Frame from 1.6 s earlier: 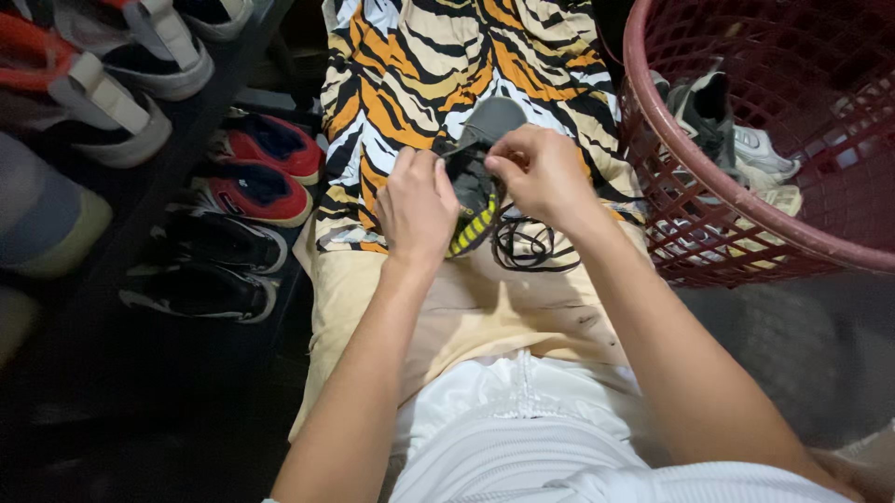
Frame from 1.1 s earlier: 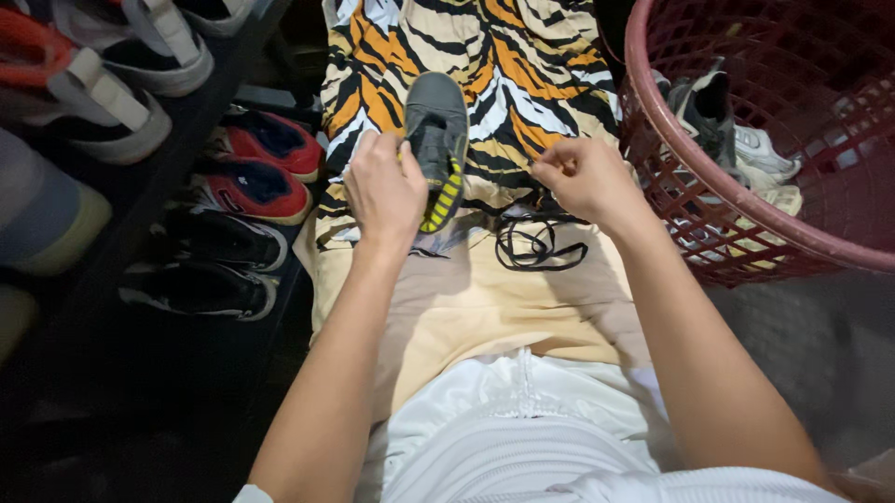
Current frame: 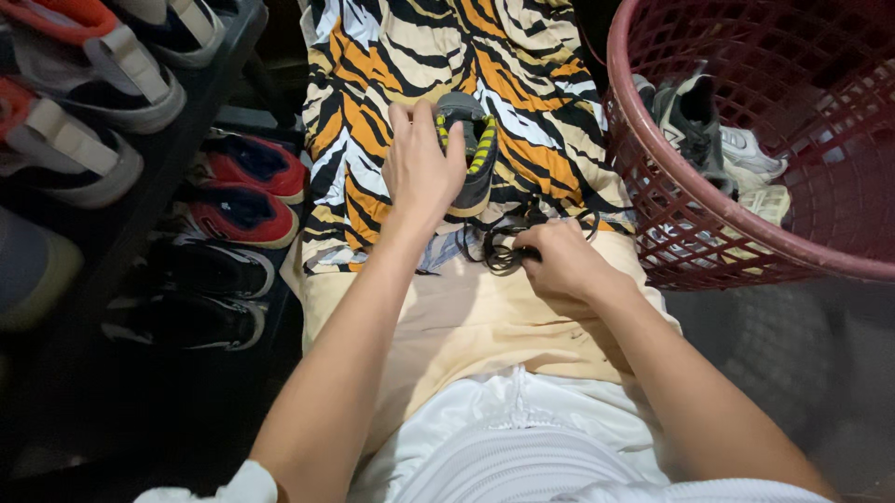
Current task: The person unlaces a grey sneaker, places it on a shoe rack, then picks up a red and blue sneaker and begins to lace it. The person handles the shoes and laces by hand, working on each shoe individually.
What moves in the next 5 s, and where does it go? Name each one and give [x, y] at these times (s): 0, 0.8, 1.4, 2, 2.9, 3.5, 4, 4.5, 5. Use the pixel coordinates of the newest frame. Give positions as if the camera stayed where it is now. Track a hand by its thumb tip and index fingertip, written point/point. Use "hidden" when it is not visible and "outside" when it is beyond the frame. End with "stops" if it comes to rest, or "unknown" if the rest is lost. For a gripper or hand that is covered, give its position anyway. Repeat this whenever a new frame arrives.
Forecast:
grey sneaker with yellow striped lining: [467, 154] [424, 151] [424, 151] [424, 151] [424, 151] [424, 151] [438, 139] [422, 147] [428, 160]
black shoelace: [512, 240] [528, 179] [487, 161] [469, 222] [493, 137] [473, 108] [462, 111] [449, 134] [450, 145]
left hand: [458, 125]/[433, 111] [529, 186]/[545, 184] [444, 103]/[471, 130] [400, 81]/[410, 89] [469, 102]/[483, 112] [445, 50]/[476, 66] [452, 121]/[424, 127] [437, 144]/[421, 146] [450, 159]/[431, 156]
right hand: [525, 265]/[517, 245] [542, 144]/[541, 108] [485, 191]/[493, 161] [498, 233]/[487, 225] [474, 127]/[478, 112] [466, 108]/[464, 82] [466, 100]/[476, 90] [450, 154]/[465, 138] [483, 181]/[465, 162]

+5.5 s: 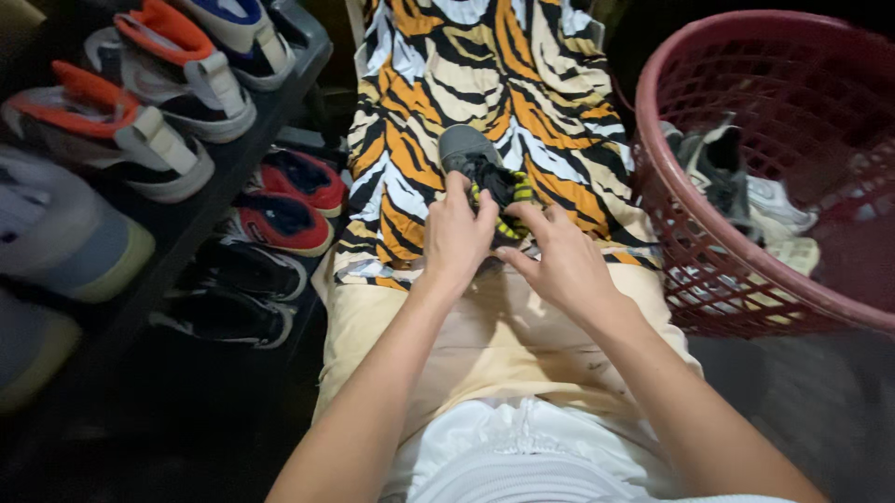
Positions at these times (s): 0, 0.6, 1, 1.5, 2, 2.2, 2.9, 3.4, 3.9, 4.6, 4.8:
grey sneaker with yellow striped lining: [482, 182] [477, 151] hidden hidden hidden hidden outside outside outside hidden hidden
black shoelace: [488, 176] [475, 122] hidden hidden hidden hidden hidden hidden hidden hidden hidden
left hand: [487, 191]/[468, 186] [475, 161]/[455, 154] outside outside outside unknown
right hand: [504, 255]/[515, 210] [518, 194]/[531, 163] outside outside unknown

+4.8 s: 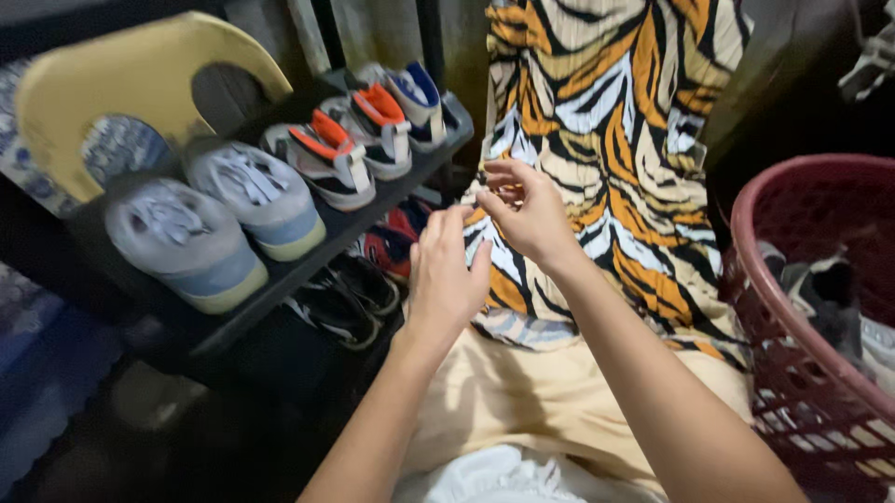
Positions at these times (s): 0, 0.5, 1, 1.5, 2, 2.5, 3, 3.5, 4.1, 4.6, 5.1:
red and blue sneaker: [385, 251] [385, 251] [399, 234] [390, 245] [401, 221] [425, 213] [492, 201] [550, 259] [517, 223] [516, 223] [517, 268]
red and blue sneaker: [407, 224] [407, 224] [428, 220] [421, 222] [433, 203] [472, 192] [551, 205] [606, 258] [601, 235] stops
left hand: [489, 244]/[468, 211] [452, 269]/[438, 253] [431, 247]/[413, 234] [426, 260]/[413, 245] [426, 239]/[423, 226] [458, 245]/[458, 233] [512, 266]/[521, 250] [558, 342]/[577, 312] [525, 279]/[532, 266] [524, 279]/[533, 264] [528, 326]/[525, 319]
right hand: [478, 194]/[484, 166] [462, 249]/[462, 243] [433, 234]/[429, 222] [431, 233]/[422, 218] [449, 223]/[444, 208] [483, 225]/[491, 206] [547, 242]/[556, 227] [606, 319]/[607, 300] [595, 270]/[600, 253] [550, 246]/[558, 228] [548, 278]/[548, 268]

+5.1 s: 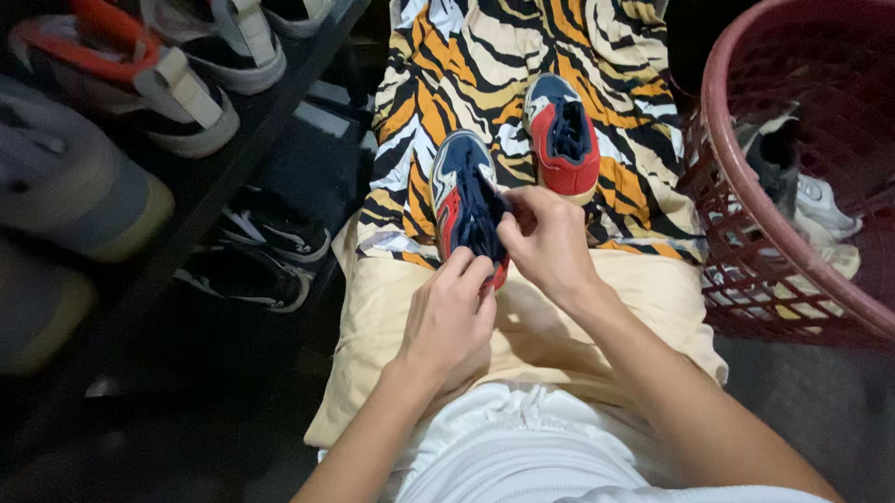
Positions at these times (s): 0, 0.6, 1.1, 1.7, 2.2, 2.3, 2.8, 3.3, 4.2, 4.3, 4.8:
red and blue sneaker: [468, 207] [446, 234] [454, 224] [459, 260] stops
red and blue sneaker: [562, 137] [562, 137] [562, 137] [562, 137] [562, 137] [562, 137] [563, 136] [602, 130] stops
navy blue shoelace: hidden hidden hidden [463, 244] [540, 190] [552, 189] [577, 274] [574, 267] [557, 263] [554, 264] [568, 282]
left hand: [492, 284]/[488, 277] [458, 246]/[433, 250] [475, 253]/[460, 251] [459, 185]/[466, 190] [462, 183]/[463, 184] [465, 189]/[464, 194] [539, 198]/[537, 201] [561, 180]/[554, 179] [545, 170]/[541, 195] [540, 177]/[538, 206] [547, 187]/[537, 215]
right hand: [508, 213]/[506, 198] [472, 243]/[474, 232] [480, 257]/[483, 239] [507, 238]/[501, 224] [634, 187]/[620, 196] [664, 195]/[655, 201] [566, 193]/[576, 157] [612, 179]/[629, 152] [554, 205]/[543, 200] [555, 213]/[538, 200] [565, 228]/[572, 183]

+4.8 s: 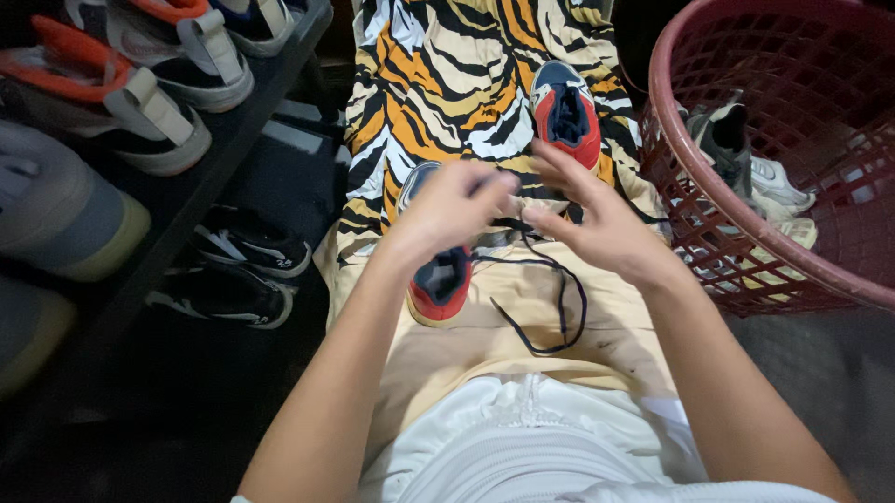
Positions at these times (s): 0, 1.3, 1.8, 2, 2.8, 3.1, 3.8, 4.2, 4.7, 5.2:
navy blue shoelace: [538, 265] [586, 234] [553, 246] [560, 258] [570, 238] [567, 239] [575, 235] stops
left hand: [510, 177]/[505, 205] [469, 171]/[464, 189] [461, 181]/[459, 196] [481, 184]/[470, 194] [436, 214]/[434, 208] [441, 213]/[435, 205] [441, 212]/[433, 205] [436, 217]/[436, 211] [442, 204]/[433, 198] [437, 222]/[430, 220]
right hand: [530, 213]/[533, 171] [628, 162]/[616, 160] [539, 196]/[533, 187] [482, 212]/[479, 176] [472, 199]/[465, 193] [461, 189]/[454, 190] [453, 230]/[451, 198] [448, 227]/[456, 209] [452, 201]/[456, 201] [438, 221]/[444, 205]

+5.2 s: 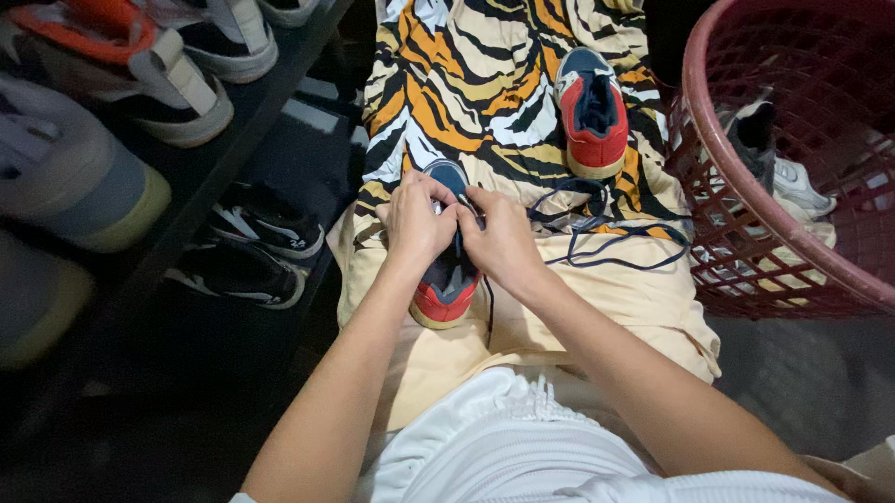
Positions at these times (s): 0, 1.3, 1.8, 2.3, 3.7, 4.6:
red and blue sneaker: [447, 247] [450, 249] [448, 251] [456, 256] [475, 229] [476, 230]
left hand: [458, 208]/[451, 206] [459, 214]/[450, 207] [458, 210]/[451, 205] [465, 214]/[456, 208] [413, 133]/[419, 141] [435, 115]/[439, 128]
right hand: [461, 207]/[468, 192] [470, 212]/[469, 197] [465, 234]/[485, 230] [477, 214]/[475, 206] [512, 190]/[514, 188] [508, 197]/[510, 194]

